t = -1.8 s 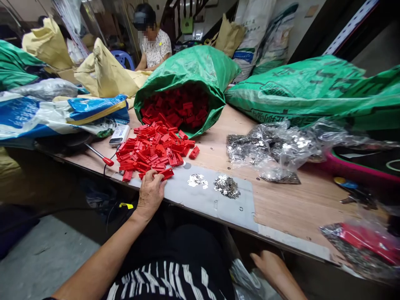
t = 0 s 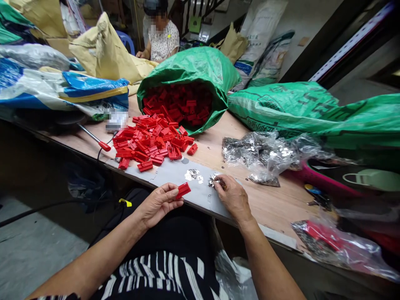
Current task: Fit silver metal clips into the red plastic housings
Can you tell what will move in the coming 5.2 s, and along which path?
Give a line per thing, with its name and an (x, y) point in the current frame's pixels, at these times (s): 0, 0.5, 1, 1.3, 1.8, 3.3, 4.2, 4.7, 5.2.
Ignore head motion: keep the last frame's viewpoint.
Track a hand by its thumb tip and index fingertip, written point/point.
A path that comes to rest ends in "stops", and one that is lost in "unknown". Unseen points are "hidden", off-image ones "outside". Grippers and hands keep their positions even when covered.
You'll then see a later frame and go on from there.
red plastic housing: (182, 191) (185, 194) (184, 194) (184, 195) (176, 191) (181, 206) (184, 211) (189, 210) (189, 209)
small yellow-handled screwdriver: hidden (221, 191) (221, 187) (218, 186) (216, 188) (195, 201) (200, 200) (204, 203) (204, 205)
silver metal clip: hidden hidden hidden hidden (204, 184) (188, 200) hidden hidden hidden
left hand: (179, 189)/(177, 190) (182, 193)/(179, 195) (183, 195)/(179, 196) (183, 196)/(179, 197) (181, 197)/(178, 190) (180, 195)/(185, 199) (186, 200)/(192, 200) (190, 213)/(199, 202) (194, 218)/(195, 204)
right hand: (216, 182)/(215, 180) (216, 189)/(215, 186) (217, 185)/(214, 185) (214, 184)/(210, 183) (206, 185)/(206, 184) (192, 204)/(185, 203) (189, 205)/(197, 205) (194, 203)/(201, 206) (196, 207)/(197, 202)

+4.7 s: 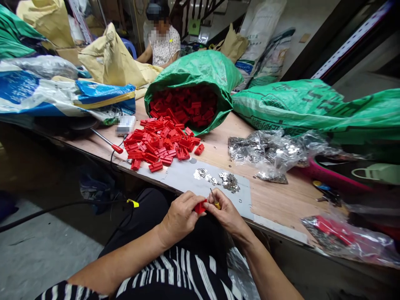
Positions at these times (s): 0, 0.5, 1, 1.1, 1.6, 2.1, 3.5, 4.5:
red plastic housing: (201, 208) (201, 206) (197, 199) (195, 197) (189, 191) (188, 190) (195, 194) (189, 186)
small yellow-handled screwdriver: (215, 201) (215, 202) (218, 193) (220, 178) (217, 172) (214, 167) (209, 197) (207, 189)
silver metal clip: hidden hidden hidden hidden hidden (208, 173) (201, 199) hidden
left hand: (202, 210)/(211, 200) (207, 215)/(206, 201) (200, 205)/(200, 194) (199, 202)/(198, 192) (192, 196)/(193, 184) (190, 192)/(186, 181) (195, 196)/(196, 182) (193, 192)/(194, 181)
right hand: (205, 201)/(212, 204) (207, 205)/(208, 200) (207, 196)/(205, 191) (209, 180)/(209, 180) (208, 171)/(208, 171) (208, 171)/(207, 173) (202, 201)/(204, 198) (207, 192)/(202, 188)

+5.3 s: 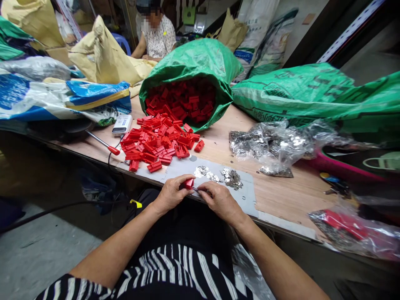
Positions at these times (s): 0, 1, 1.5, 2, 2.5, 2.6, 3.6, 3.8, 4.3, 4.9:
red plastic housing: (189, 183) (186, 184) (191, 193) (195, 197) (196, 198) (197, 200) hidden hidden hidden hidden
red plastic housing: (154, 167) (154, 167) (154, 167) (154, 167) (154, 167) (154, 167) (154, 167) (157, 169) (166, 174) (179, 185)
small yellow-handled screwdriver: (197, 189) (206, 190) (202, 192) hidden hidden hidden hidden hidden (228, 186) (223, 176)
left hand: (193, 190)/(196, 177) (194, 190)/(191, 179) (187, 184)/(189, 186) (190, 188)/(196, 190) (192, 190)/(196, 192) (193, 191)/(197, 194) (159, 174)/(150, 162) (159, 175)/(155, 166) (168, 178)/(165, 170) (184, 188)/(181, 175)
right hand: (201, 191)/(197, 190) (205, 192)/(200, 189) (200, 198)/(194, 188) (204, 200)/(198, 193) (205, 200)/(197, 194) (208, 197)/(199, 197) (255, 239)/(263, 247) (251, 236)/(257, 244) (228, 188)/(224, 183) (223, 177)/(221, 176)

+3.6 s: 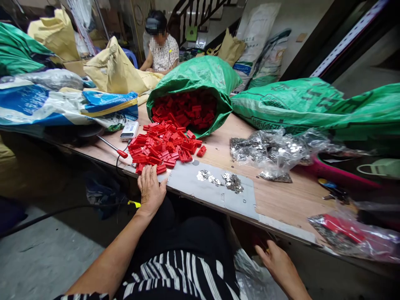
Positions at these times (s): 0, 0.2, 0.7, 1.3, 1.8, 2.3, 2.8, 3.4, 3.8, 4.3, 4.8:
red plastic housing: (161, 169) (162, 171) (172, 176) (184, 185) (194, 196) (201, 203) (202, 209) (202, 211) (202, 209) (202, 209) (203, 212)
small yellow-handled screwdriver: hidden hidden (229, 190) (224, 180) (226, 179) (218, 191) (211, 202) (214, 197) (216, 193) (214, 200) (215, 200)
silver metal clip: hidden hidden hidden hidden (222, 181) (206, 193) (206, 201) hidden hidden hidden hidden
left hand: (164, 177)/(156, 165) (164, 177)/(159, 170) (173, 180)/(169, 173) (188, 189)/(185, 178) (193, 189)/(196, 184) (198, 194)/(202, 196) (199, 196)/(201, 201) stops
right hand: (256, 244)/(265, 253) (253, 241)/(259, 249) (229, 192)/(225, 187) (224, 181)/(222, 180) (221, 181)/(220, 180) (209, 193)/(210, 193) (209, 202)/(205, 203) (208, 205)/(203, 205) (211, 198)/(213, 200) (207, 203)/(209, 206) (208, 202)/(210, 206)

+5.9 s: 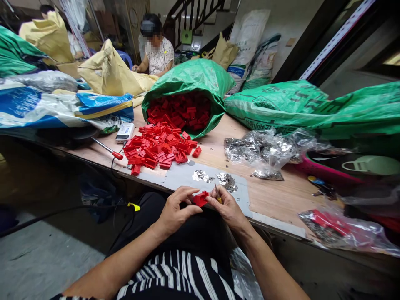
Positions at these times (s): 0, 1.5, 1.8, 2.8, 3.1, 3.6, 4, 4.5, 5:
red plastic housing: (201, 199) (188, 194) (182, 190) (181, 189) (183, 190) (186, 191) (179, 186) stops
small yellow-handled screwdriver: (218, 195) (207, 186) (205, 186) (200, 184) (199, 188) (201, 192) (198, 187) (191, 189) (188, 190)
left hand: (202, 206)/(202, 191) (188, 197)/(188, 190) (183, 191)/(182, 185) (182, 187)/(182, 175) (184, 188)/(184, 176) (187, 192)/(187, 178) (187, 191)/(185, 180) stops
right hand: (206, 195)/(213, 198) (198, 190)/(200, 189) (199, 173)/(197, 173) (194, 186)/(194, 187) (193, 191)/(192, 193) (192, 199)/(193, 194) (199, 190)/(191, 188) (193, 191)/(189, 189) (191, 191)/(187, 192)

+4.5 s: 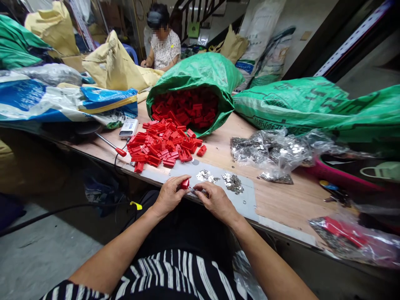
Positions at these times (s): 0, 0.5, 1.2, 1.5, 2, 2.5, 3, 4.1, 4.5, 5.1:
red plastic housing: (185, 184) (185, 184) (182, 185) (188, 190) (182, 184) (182, 185) (183, 184) (182, 186) (189, 194) (193, 195)
small yellow-handled screwdriver: (195, 189) (192, 190) (204, 189) (198, 192) (202, 193) (192, 192) (190, 192) (202, 191) (199, 195) hidden
left hand: (189, 189)/(192, 176) (189, 189)/(192, 178) (189, 186)/(186, 177) (186, 184)/(184, 186) (186, 184)/(181, 174) (186, 191)/(189, 179) (186, 192)/(190, 180) (189, 189)/(186, 181) (185, 187)/(188, 188) (188, 187)/(193, 189)
right hand: (197, 192)/(193, 189) (195, 192)/(191, 193) (204, 192)/(199, 187) (199, 196)/(192, 183) (203, 196)/(198, 187) (196, 193)/(191, 191) (194, 193)/(189, 191) (202, 195)/(197, 190) (197, 201)/(190, 188) (202, 201)/(195, 189)

